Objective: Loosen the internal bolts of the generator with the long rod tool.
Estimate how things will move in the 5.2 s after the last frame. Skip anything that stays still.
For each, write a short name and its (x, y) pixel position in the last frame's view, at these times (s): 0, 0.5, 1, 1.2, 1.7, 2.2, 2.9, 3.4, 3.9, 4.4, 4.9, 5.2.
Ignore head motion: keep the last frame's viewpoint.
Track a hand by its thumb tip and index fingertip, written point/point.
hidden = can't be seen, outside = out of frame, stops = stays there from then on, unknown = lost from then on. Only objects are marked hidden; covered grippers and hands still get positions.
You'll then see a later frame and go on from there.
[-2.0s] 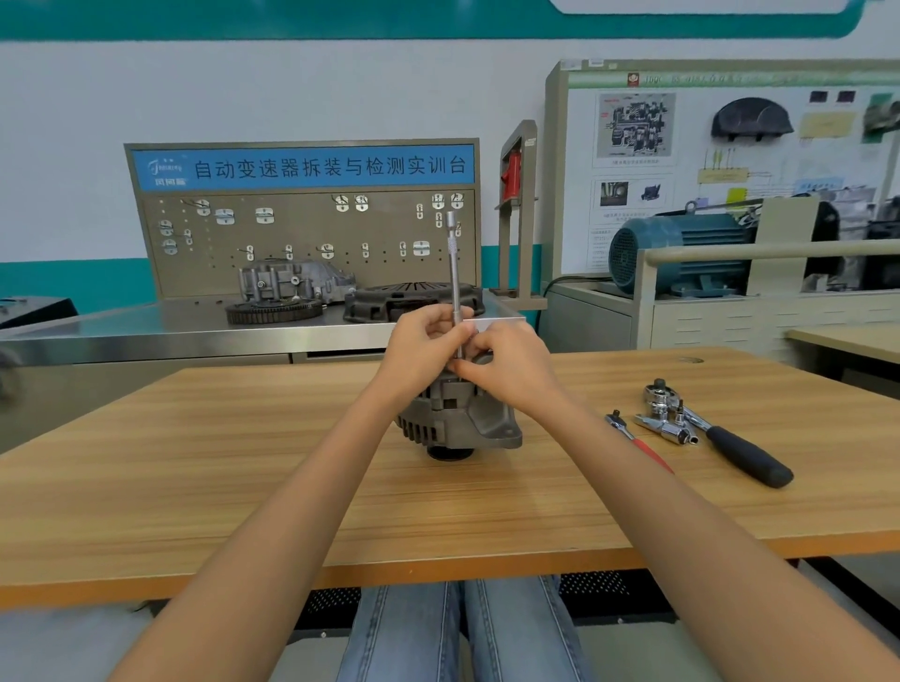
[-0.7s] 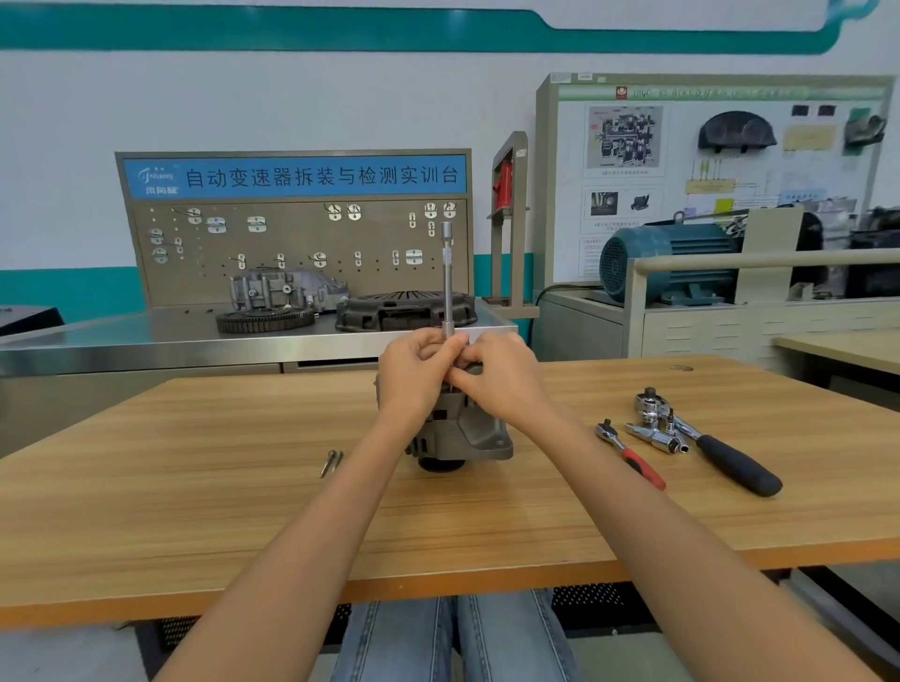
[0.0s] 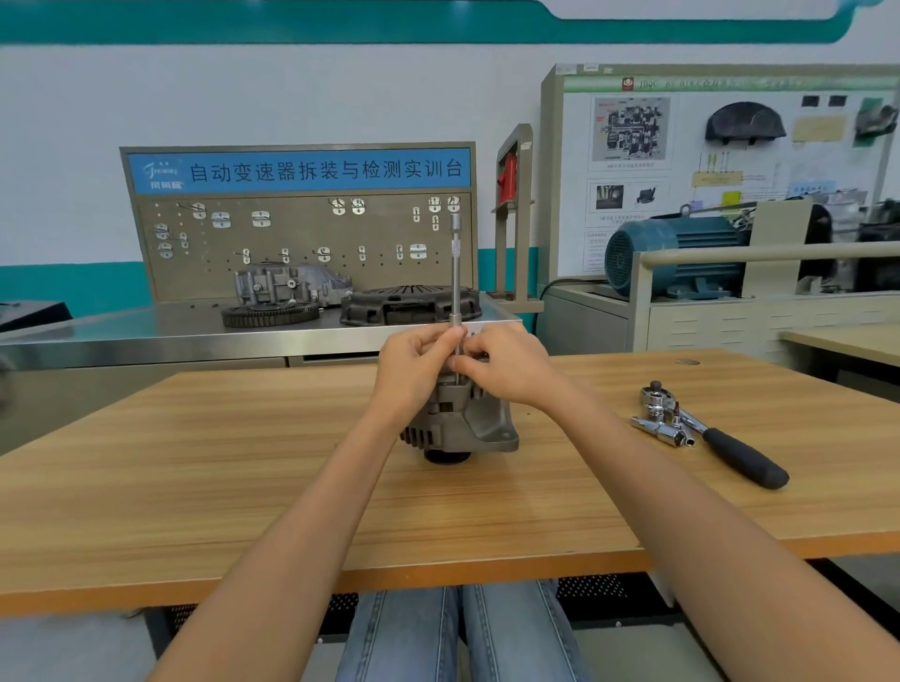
left hand: (455, 330)/(466, 323) (466, 330)/(464, 330) (459, 334)/(475, 329) (462, 333)/(463, 320) (460, 327)/(454, 334) (454, 340)/(469, 361) (458, 348)/(467, 363) (455, 349)/(469, 369) (456, 347)/(463, 366) (458, 355)/(463, 363) stops
right hand: (444, 355)/(463, 376) (445, 347)/(456, 363) (455, 350)/(450, 362) (467, 340)/(463, 350) (440, 313)/(461, 309) (445, 309)/(448, 307) (435, 320)/(453, 326) (458, 308)/(447, 321) (444, 318)/(452, 328) (434, 321)/(453, 320) (454, 315)/(450, 325) (436, 316)/(451, 314)

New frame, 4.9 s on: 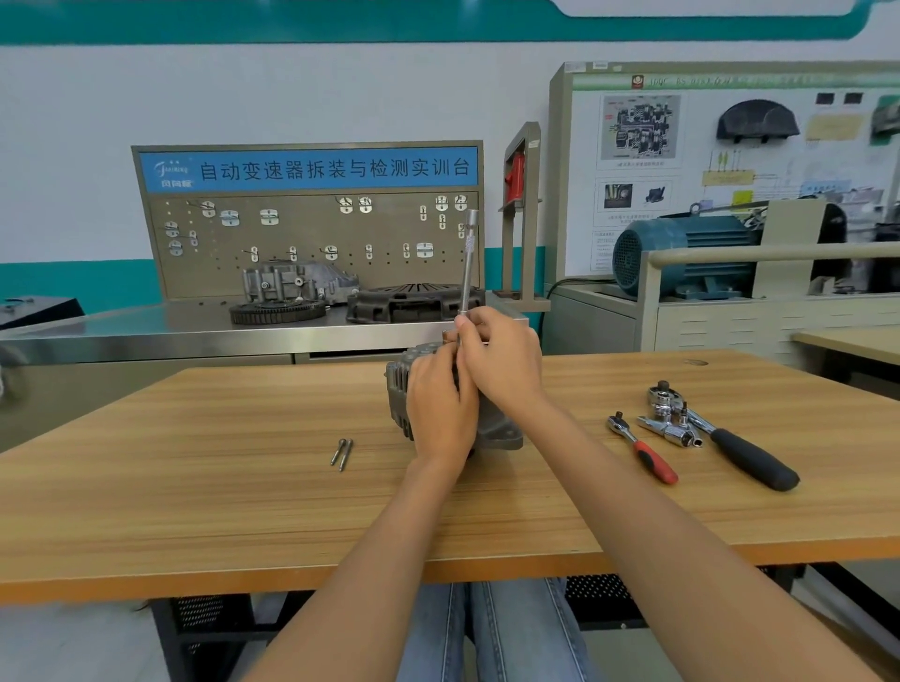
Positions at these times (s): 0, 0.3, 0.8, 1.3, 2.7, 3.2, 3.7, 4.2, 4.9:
left hand: (461, 347)/(472, 362) (461, 352)/(468, 360) (461, 350)/(470, 359) (462, 348)/(467, 351) (466, 347)/(464, 348) (463, 346)/(467, 348) (462, 342)/(467, 345) (466, 347)/(464, 350) (465, 343)/(461, 354)
right hand: (459, 311)/(455, 321) (441, 312)/(456, 311) (452, 312)/(458, 323) (457, 314)/(453, 323) (444, 315)/(456, 330) (460, 313)/(452, 326) (461, 307)/(454, 317) (451, 310)/(460, 325) (450, 311)/(461, 323)

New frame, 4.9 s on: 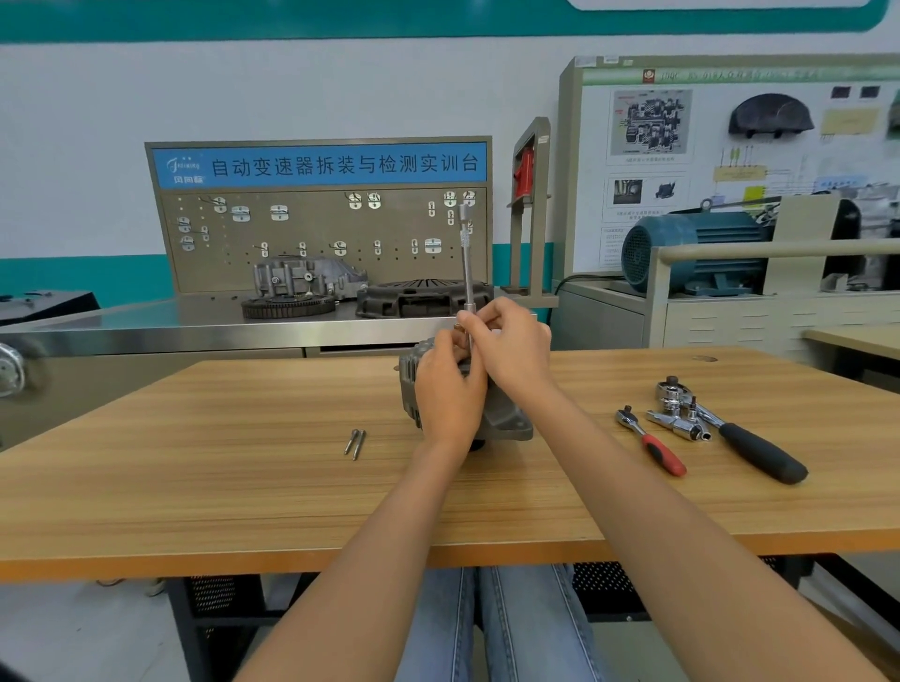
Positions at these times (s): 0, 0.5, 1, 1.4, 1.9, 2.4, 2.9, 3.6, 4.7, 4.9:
right hand: (463, 304)/(472, 317) (447, 310)/(471, 304) (449, 297)/(481, 329) (464, 297)/(478, 331) (457, 307)/(485, 337) (464, 304)/(478, 335) (456, 309)/(485, 339) (458, 310)/(480, 329) (464, 314)/(465, 326) (462, 314)/(460, 322)

